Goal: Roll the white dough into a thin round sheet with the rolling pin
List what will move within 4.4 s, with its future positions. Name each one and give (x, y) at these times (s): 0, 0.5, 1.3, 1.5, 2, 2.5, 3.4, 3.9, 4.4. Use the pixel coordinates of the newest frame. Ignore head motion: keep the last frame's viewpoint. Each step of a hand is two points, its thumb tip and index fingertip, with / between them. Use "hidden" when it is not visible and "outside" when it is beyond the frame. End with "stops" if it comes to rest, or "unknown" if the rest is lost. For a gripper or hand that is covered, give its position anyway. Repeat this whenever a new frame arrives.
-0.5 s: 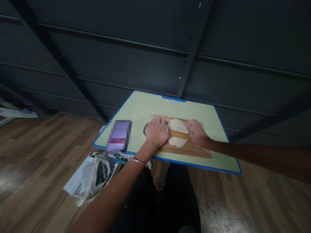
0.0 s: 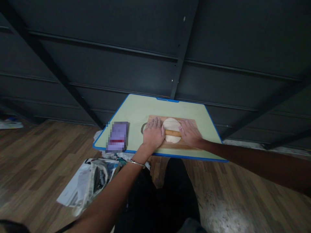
wooden rolling pin: (172, 133) (171, 135) (171, 137) (173, 135) (172, 129) (171, 124) (169, 121) (169, 122) (168, 124)
left hand: (163, 126)/(159, 120) (162, 133)/(159, 124) (165, 140)/(156, 129) (165, 134)/(156, 125) (162, 121)/(159, 113) (162, 114)/(158, 113) (162, 104)/(159, 107) (162, 106)/(157, 105) (163, 113)/(161, 109)
right hand: (180, 127)/(178, 122) (177, 135)/(176, 126) (176, 138)/(178, 128) (177, 130)/(179, 123) (177, 118)/(181, 113) (177, 105)/(178, 105) (174, 103)/(174, 104) (175, 104)/(173, 105) (173, 107)/(173, 107)

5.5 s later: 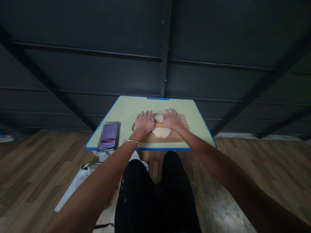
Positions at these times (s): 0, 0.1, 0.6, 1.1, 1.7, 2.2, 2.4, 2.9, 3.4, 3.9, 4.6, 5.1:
wooden rolling pin: (160, 125) (160, 126) (161, 130) (160, 133) (160, 134) (160, 134) (161, 135) (162, 133) (161, 132) (161, 128) (161, 125) (160, 124)
left hand: (151, 117)/(151, 112) (151, 118)/(151, 114) (151, 126)/(149, 121) (150, 135)/(149, 126) (150, 138)/(147, 128) (149, 135)/(147, 133) (148, 129)/(150, 120) (154, 121)/(155, 116) (153, 118)/(153, 117) (153, 110)/(152, 113) (154, 105)/(152, 107) (153, 102)/(151, 105)
right hand: (164, 116)/(165, 111) (164, 118)/(165, 112) (163, 124)/(164, 117) (161, 134)/(163, 124) (166, 132)/(168, 124) (168, 130)/(166, 121) (168, 130)/(167, 122) (167, 127)/(168, 120) (166, 120)/(170, 116) (168, 115)/(169, 113) (167, 108)/(168, 107) (166, 105)/(167, 106)

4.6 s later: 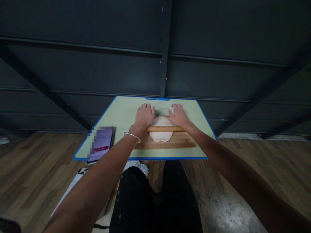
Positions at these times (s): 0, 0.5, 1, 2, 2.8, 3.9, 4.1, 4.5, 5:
wooden rolling pin: (161, 129) (161, 128) (161, 127) (159, 129) (160, 136) (160, 137) (160, 136) stops
left hand: (153, 107)/(151, 109) (152, 104)/(150, 106) (153, 102)/(151, 105) (155, 106)/(155, 110) (149, 118)/(146, 119) (148, 126)/(145, 130) (148, 125)/(146, 129) (148, 124)/(145, 129) (150, 123)/(146, 128)
right hand: (168, 110)/(169, 108) (166, 107)/(168, 106) (166, 106)/(167, 104) (167, 109)/(166, 108) (171, 122)/(174, 121) (170, 132)/(171, 132) (171, 130)/(172, 132) (170, 128)/(171, 130) (170, 127)/(171, 130)

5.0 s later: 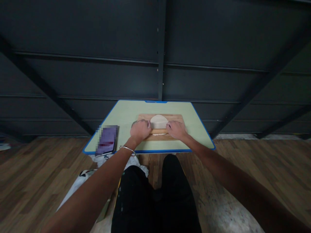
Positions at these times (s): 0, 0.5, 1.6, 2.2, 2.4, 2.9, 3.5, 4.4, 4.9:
wooden rolling pin: (158, 131) (159, 131) (158, 128) (158, 127) (158, 127) (158, 127) (158, 126) (158, 124) (158, 123)
left hand: (149, 122)/(145, 127) (148, 121)/(145, 125) (148, 118)/(145, 121) (148, 118)/(146, 121) (148, 117)/(145, 121) (147, 116)/(143, 120) (148, 113)/(145, 119) stops

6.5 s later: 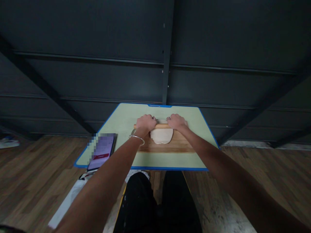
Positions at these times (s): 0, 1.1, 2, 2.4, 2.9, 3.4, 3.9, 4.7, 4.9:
wooden rolling pin: (161, 126) (161, 123) (161, 119) (161, 119) (161, 119) (161, 122) (161, 126) (163, 134) (163, 124)
left hand: (154, 117)/(150, 121) (154, 114)/(153, 117) (155, 106)/(151, 110) (156, 104)/(152, 108) (159, 105)/(155, 109) (157, 117)/(157, 116) (159, 122)/(157, 122) (163, 147)/(160, 134) (162, 144)/(161, 132)
right hand: (168, 118)/(171, 120) (166, 117)/(168, 119) (167, 110)/(170, 112) (167, 109)/(169, 112) (166, 108)/(168, 112) (164, 111)/(169, 112) (165, 120)/(168, 121) (171, 136)/(170, 130) (174, 133)/(176, 129)

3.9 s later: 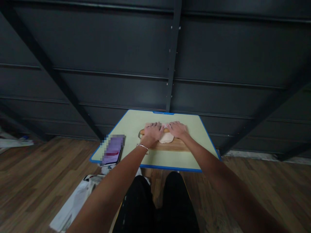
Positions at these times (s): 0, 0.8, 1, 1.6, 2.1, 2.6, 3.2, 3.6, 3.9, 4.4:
wooden rolling pin: (164, 131) (166, 138) (166, 129) (185, 118) (181, 120) (182, 119) (176, 122) (168, 130) (164, 139) (165, 140)
white dough: (166, 135) (166, 135) (166, 135) (164, 130) (165, 131) (171, 128) (164, 139) stops
left hand: (162, 127)/(161, 127) (166, 148)/(163, 137) (165, 146)/(164, 136) (169, 138)/(169, 136) (171, 138)/(170, 128) (167, 118)/(166, 125) (156, 133)/(154, 130) (149, 121)/(148, 121) (154, 128)/(153, 133) (151, 138)/(152, 133)
right hand: (168, 125)/(170, 127) (172, 140)/(172, 134) (176, 137)/(177, 134) (189, 131)/(188, 132) (187, 132)/(186, 133) (188, 132)/(187, 132) (184, 133)/(184, 134) (180, 137)/(179, 135) (173, 139)/(172, 138) (172, 127)/(172, 129)

